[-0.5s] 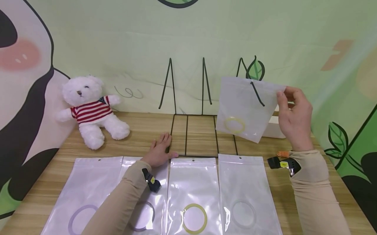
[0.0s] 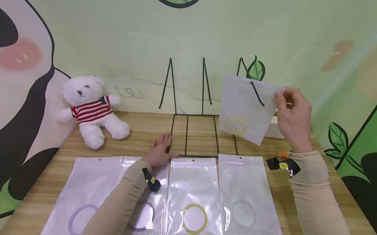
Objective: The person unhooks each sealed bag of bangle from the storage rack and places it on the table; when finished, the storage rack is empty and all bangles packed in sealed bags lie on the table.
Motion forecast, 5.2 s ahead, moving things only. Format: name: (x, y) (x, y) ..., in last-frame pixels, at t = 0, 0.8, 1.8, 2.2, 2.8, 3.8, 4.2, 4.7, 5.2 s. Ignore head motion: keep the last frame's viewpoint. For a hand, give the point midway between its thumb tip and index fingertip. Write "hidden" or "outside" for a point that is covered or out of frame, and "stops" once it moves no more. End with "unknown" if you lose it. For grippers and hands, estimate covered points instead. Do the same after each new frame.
sealed bag with yellow bangle: (248, 110) (247, 111) (253, 116) (257, 120) (259, 124) (264, 133) (266, 135) (272, 138) (290, 157)
right hand: (269, 94) (268, 95) (273, 94) (276, 95) (277, 98) (284, 105) (287, 107) (295, 110) (310, 125)

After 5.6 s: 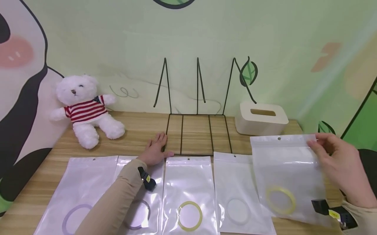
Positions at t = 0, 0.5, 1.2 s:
sealed bag with yellow bangle: (290, 180) (292, 191) hidden
right hand: (299, 137) (297, 150) unknown

